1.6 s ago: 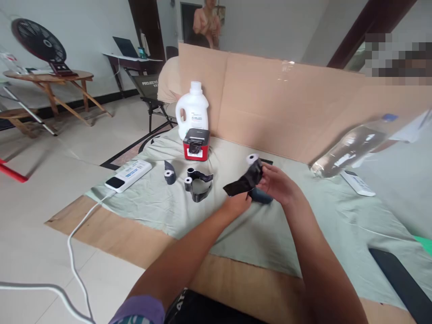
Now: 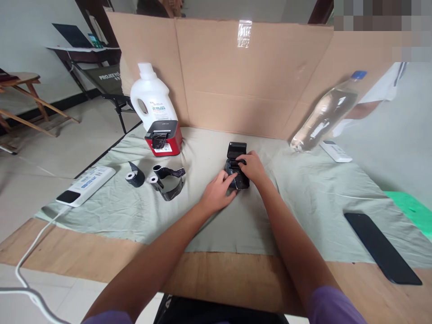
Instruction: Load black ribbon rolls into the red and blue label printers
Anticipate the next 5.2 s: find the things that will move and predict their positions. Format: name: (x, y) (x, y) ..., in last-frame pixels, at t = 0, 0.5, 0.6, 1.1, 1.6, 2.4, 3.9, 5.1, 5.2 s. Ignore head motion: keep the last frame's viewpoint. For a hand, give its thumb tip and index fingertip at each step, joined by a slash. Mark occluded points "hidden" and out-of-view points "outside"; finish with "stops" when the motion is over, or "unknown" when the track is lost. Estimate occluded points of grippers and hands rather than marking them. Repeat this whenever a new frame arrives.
left hand: (234, 191)/(236, 174) (233, 184)/(239, 177) (232, 183)/(239, 179) (232, 188)/(241, 186) (232, 189)/(240, 186) (221, 180)/(231, 166) (232, 168)/(230, 158) (230, 164)/(229, 156) (230, 164)/(230, 157)
right hand: (240, 163)/(235, 160) (239, 160)/(245, 149) (239, 157)/(245, 145) (241, 164)/(238, 161) (238, 167)/(240, 158) (241, 169)/(241, 158) (242, 168)/(241, 158) (242, 183)/(244, 169) (234, 188)/(244, 169)

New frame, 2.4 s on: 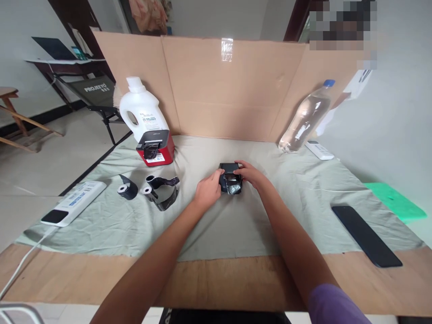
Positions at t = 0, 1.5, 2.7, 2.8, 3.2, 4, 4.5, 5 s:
dark blue label printer: (230, 178) (230, 177) (230, 177) (230, 178) (238, 174) (307, 162) stops
left hand: (215, 186)/(224, 171) (225, 172)/(222, 163) (223, 169)/(222, 162) (223, 169)/(223, 162) (227, 170)/(227, 163) (252, 202)/(255, 190) (235, 167)/(239, 171) (136, 145)/(130, 141)
right hand: (234, 173)/(233, 163) (235, 172)/(233, 163) (236, 187)/(237, 173) (228, 192)/(237, 173) (232, 187)/(243, 169) (301, 168)/(313, 158) (271, 180)/(277, 180) (166, 158)/(174, 142)

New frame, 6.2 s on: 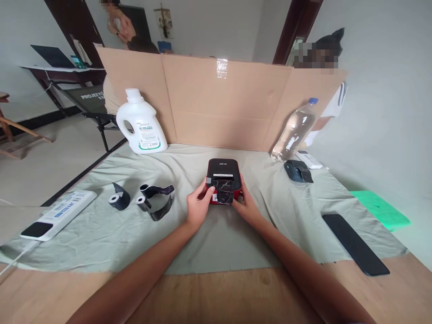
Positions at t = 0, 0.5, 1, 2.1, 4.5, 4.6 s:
black ribbon roll: hidden hidden hidden (223, 182) (122, 171) (141, 165)
left hand: (212, 187)/(208, 176) (213, 190)/(208, 178) (214, 191)/(212, 181) (206, 181)/(211, 184) unknown
right hand: (229, 197)/(239, 173) (228, 200)/(241, 176) (228, 199)/(239, 175) (228, 199)/(240, 175) (114, 163)/(122, 168) (119, 160)/(125, 166)

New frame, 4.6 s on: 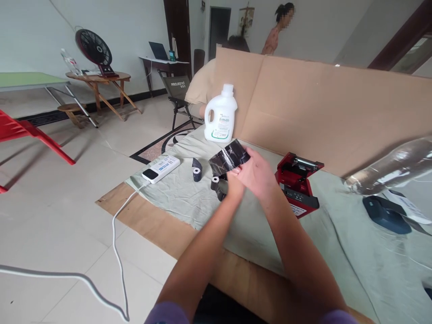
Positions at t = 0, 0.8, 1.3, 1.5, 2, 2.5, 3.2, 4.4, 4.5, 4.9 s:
black ribbon roll: (215, 183) (215, 183) (215, 183) (215, 183) (215, 183) (215, 183) (215, 183) (293, 184) (290, 182) (287, 183)
black ribbon roll: (236, 153) (254, 151) (252, 153) (251, 154) (241, 165) (237, 161) (231, 160) (249, 164) stops
left hand: (235, 159)/(244, 169) (228, 157)/(217, 166) (235, 164)/(226, 171) (237, 165)/(229, 170) (246, 172)/(246, 158) (238, 165)/(235, 156) (177, 156)/(183, 159) (298, 221)/(288, 223) (296, 217)/(286, 220) (302, 209)/(288, 214)
right hand: (242, 146)/(239, 151) (265, 146)/(265, 148) (267, 144)/(262, 151) (268, 144)/(260, 150) (249, 152)/(246, 159) (245, 164)/(241, 161) (227, 162)/(229, 152) (306, 187)/(301, 181) (301, 186)/(297, 182) (296, 188)/(289, 183)

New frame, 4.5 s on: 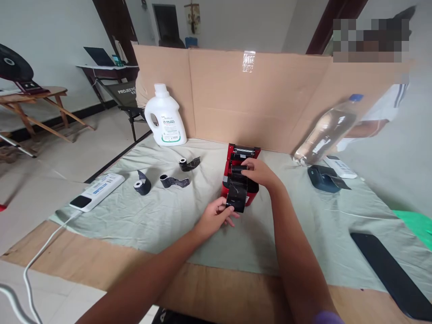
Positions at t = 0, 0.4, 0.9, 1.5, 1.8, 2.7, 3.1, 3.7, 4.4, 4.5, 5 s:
black ribbon roll: (239, 170) (238, 172) (240, 179) hidden hidden hidden hidden hidden hidden hidden hidden
black ribbon roll: (184, 165) (184, 165) (184, 165) (184, 165) (192, 161) (153, 191) stops
left hand: (235, 206)/(231, 211) (238, 197)/(230, 204) (241, 203)/(228, 213) (228, 192)/(218, 205) (195, 162)/(195, 162) (152, 193)/(154, 191) (149, 198)/(151, 192) (161, 190)/(152, 182) (228, 174)/(225, 171) stops
right hand: (243, 173)/(240, 169) (243, 175)/(238, 172) (258, 146)/(259, 149) (254, 176)/(254, 164) (256, 176)/(253, 167) stops

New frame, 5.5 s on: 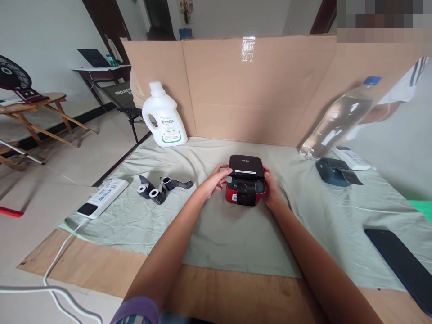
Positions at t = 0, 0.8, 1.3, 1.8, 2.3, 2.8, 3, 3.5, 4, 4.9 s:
dark blue label printer: (333, 172) (333, 172) (333, 172) (333, 172) (333, 172) (333, 172) (333, 172) (330, 170) (295, 177) (232, 189)
red label printer with black lid: (245, 180) (246, 179) (246, 180) (244, 178) (181, 141) (175, 149) stops
left hand: (232, 170)/(230, 169) (233, 174)/(231, 168) (233, 173)/(232, 171) (227, 180)/(232, 175) (165, 140)/(173, 141) (160, 147)/(165, 149) (157, 144)/(160, 142) (255, 224)/(259, 208) (255, 226)/(259, 208) (221, 190)/(225, 182)
right hand: (264, 172)/(260, 167) (261, 175)/(259, 168) (267, 180)/(260, 177) (246, 198)/(250, 184) (184, 156)/(188, 136) (178, 159)/(181, 143) (187, 162)/(190, 149) (329, 175)/(334, 169) unknown

